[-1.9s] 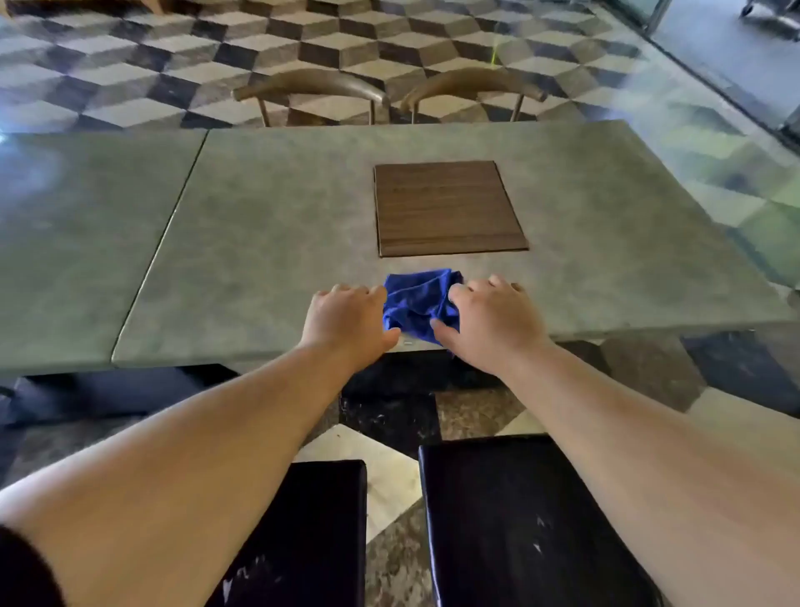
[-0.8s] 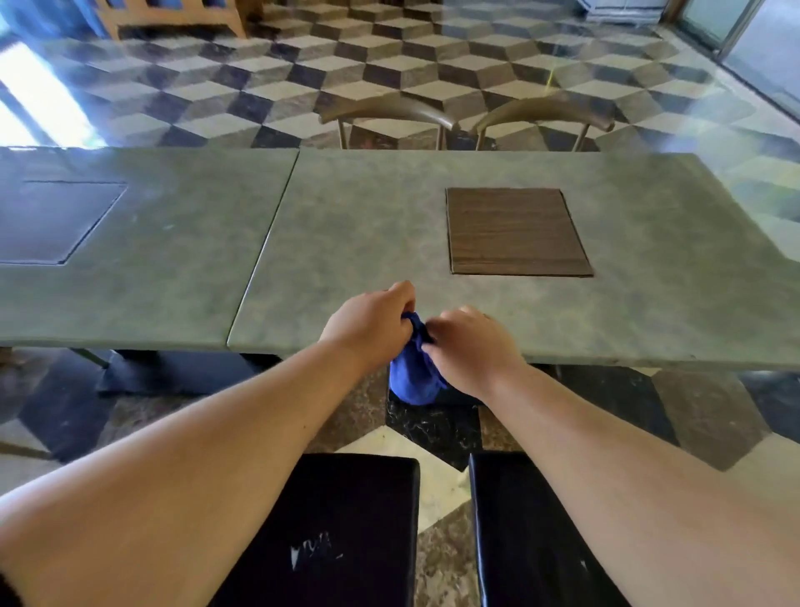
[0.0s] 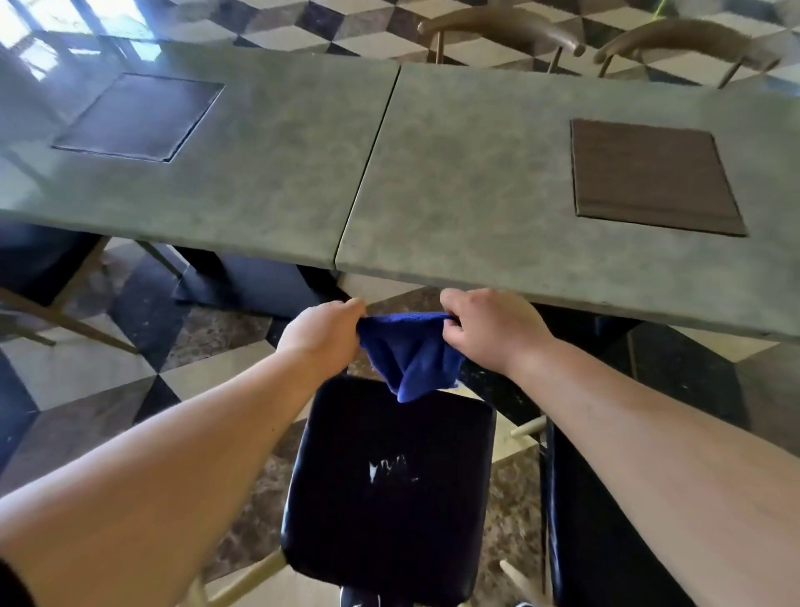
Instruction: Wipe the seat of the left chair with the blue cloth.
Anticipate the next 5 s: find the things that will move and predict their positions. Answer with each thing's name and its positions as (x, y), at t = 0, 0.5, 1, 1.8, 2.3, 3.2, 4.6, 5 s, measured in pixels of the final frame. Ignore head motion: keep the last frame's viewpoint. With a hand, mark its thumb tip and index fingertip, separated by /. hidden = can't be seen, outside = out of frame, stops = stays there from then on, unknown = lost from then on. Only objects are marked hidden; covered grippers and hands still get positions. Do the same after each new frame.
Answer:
blue cloth: (409, 352) (362, 388) (359, 398) (346, 397) (451, 418) (353, 427) (366, 519) (421, 412)
left hand: (346, 325)/(352, 323) (329, 370)/(325, 369) (334, 424)/(324, 407) (333, 451)/(301, 431) stops
right hand: (453, 317)/(463, 320) (404, 372)/(412, 376) (357, 411)/(362, 413) (328, 399)/(329, 389) (448, 419)/(452, 408) (338, 426)/(339, 420) (350, 540)/(341, 529) (411, 405)/(411, 398)

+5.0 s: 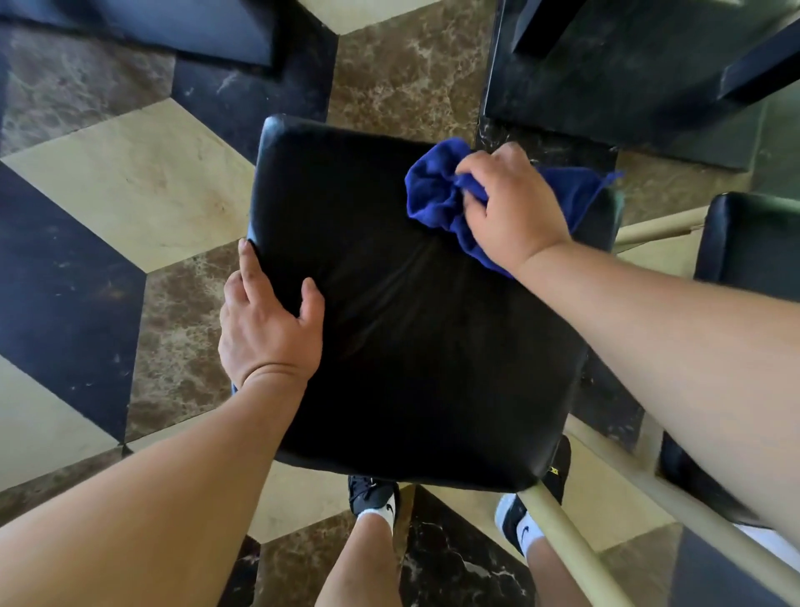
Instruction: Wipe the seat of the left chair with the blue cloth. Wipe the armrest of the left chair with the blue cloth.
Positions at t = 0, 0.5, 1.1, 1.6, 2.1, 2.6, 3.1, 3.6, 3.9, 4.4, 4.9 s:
blue cloth: (490, 200) (472, 401) (548, 219) (524, 443) (399, 200) (306, 331) (445, 298) (448, 401) (356, 448) (149, 563) hidden
left hand: (305, 278)/(237, 245) (305, 279)/(239, 246) (303, 279)/(240, 247) (304, 279)/(242, 247) (241, 240)/(250, 244) (215, 178)/(274, 232) (287, 273)/(234, 244) (301, 416)/(280, 393) (70, 588)/(64, 599) outside outside
right hand: (465, 188)/(463, 175) (451, 444)/(433, 427) (559, 211)/(553, 193) (517, 455)/(500, 443) (385, 173)/(391, 155) (261, 345)/(259, 330) (446, 317)/(434, 309) (471, 391)/(453, 377) (378, 425)/(369, 394) (121, 542)/(93, 531) unknown

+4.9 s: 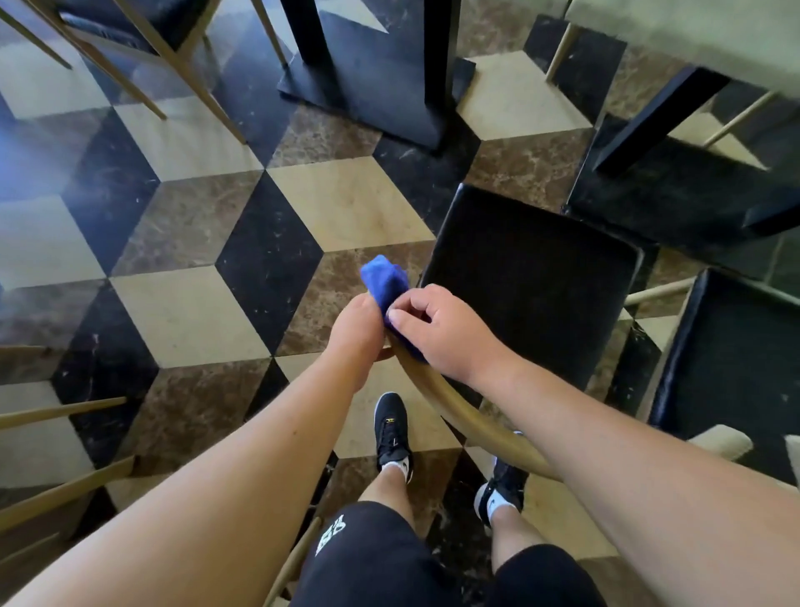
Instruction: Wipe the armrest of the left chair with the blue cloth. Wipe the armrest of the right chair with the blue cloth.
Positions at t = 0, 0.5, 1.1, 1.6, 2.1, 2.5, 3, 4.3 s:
blue cloth: (390, 290) (531, 443) (647, 431) (578, 402) (611, 412) (720, 385) outside outside
left hand: (378, 298)/(393, 294) (492, 405)/(484, 399) (589, 479)/(606, 448) (575, 453)/(585, 431) (574, 455)/(590, 441) (644, 470)/(614, 422) outside outside
right hand: (393, 318)/(386, 322) (547, 494)/(542, 492) (669, 433)/(651, 429) (583, 397)/(571, 400) (607, 408)/(605, 416) (743, 404)/(732, 406) outside outside

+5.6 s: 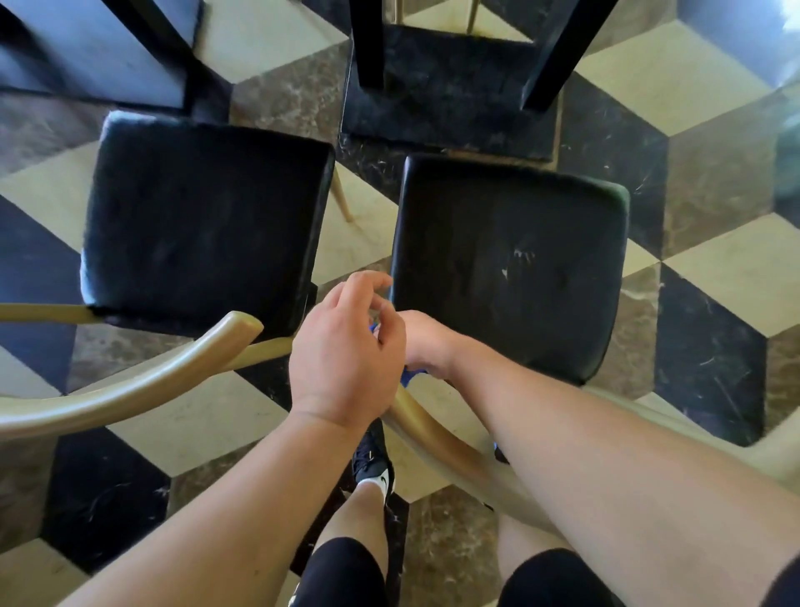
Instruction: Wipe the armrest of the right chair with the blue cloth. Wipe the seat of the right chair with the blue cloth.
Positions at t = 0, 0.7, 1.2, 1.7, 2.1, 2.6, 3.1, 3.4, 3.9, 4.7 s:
blue cloth: (408, 373) (613, 508) (661, 450) (576, 396) (651, 435) (659, 409) (604, 250) (563, 245) (475, 182) (603, 204)
left hand: (385, 302)/(386, 278) (534, 445)/(499, 426) (671, 480)/(582, 484) (657, 481)/(568, 490) (666, 487)/(598, 487) (639, 463)/(567, 447) (479, 296)/(461, 251) (467, 288)/(438, 246) (458, 296)/(433, 253) (456, 294)/(430, 252)
right hand: (383, 334)/(377, 342) (685, 519)/(683, 529) (682, 435)/(685, 443) (603, 384)/(596, 394) (669, 431)/(695, 447) (691, 411)/(688, 416) (625, 250)/(625, 252) (573, 235)/(577, 224) (456, 184)/(458, 176) (600, 209)/(607, 201)

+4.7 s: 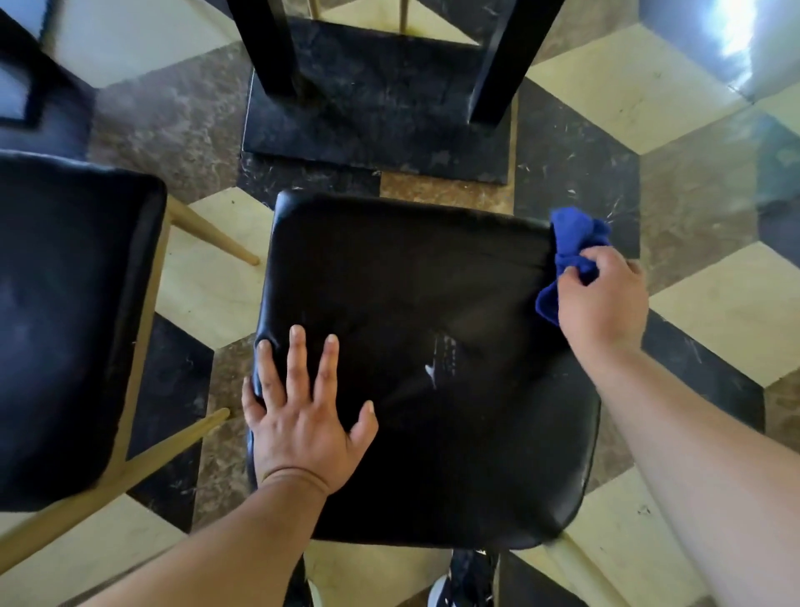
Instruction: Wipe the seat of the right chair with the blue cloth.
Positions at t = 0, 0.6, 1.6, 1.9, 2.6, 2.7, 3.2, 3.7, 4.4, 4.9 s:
blue cloth: (574, 260) (433, 416) (528, 351) (563, 277) (501, 357) (483, 298) (319, 265) (329, 466) (478, 307) (414, 424)
left hand: (362, 402)/(319, 338) (362, 402)/(321, 340) (358, 401)/(319, 338) (358, 402)/(321, 339) (363, 403)/(321, 338) (366, 403)/(325, 335) (252, 265)/(292, 273) (311, 319)/(292, 295) (352, 378)/(312, 323) (353, 424)/(341, 361)
right hand: (571, 269)/(579, 256) (436, 440)/(431, 438) (539, 366)/(525, 354) (569, 302)/(565, 285) (519, 368)/(506, 349) (500, 303)/(495, 281) (301, 279)/(305, 277) (310, 502)/(303, 496) (460, 324)/(463, 319) (410, 391)/(416, 383)

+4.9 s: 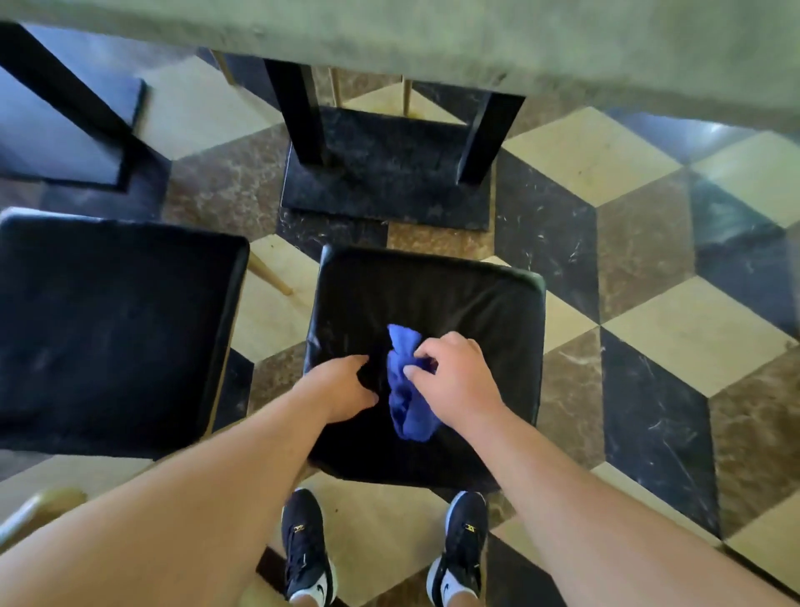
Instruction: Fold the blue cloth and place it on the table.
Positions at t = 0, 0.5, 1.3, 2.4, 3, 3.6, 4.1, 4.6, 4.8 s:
blue cloth: (411, 384) (264, 258) hidden hidden hidden outside outside outside outside
left hand: (375, 392)/(365, 357) (271, 293)/(256, 284) unknown
right hand: (409, 365)/(412, 362) (298, 182)/(281, 147) unknown

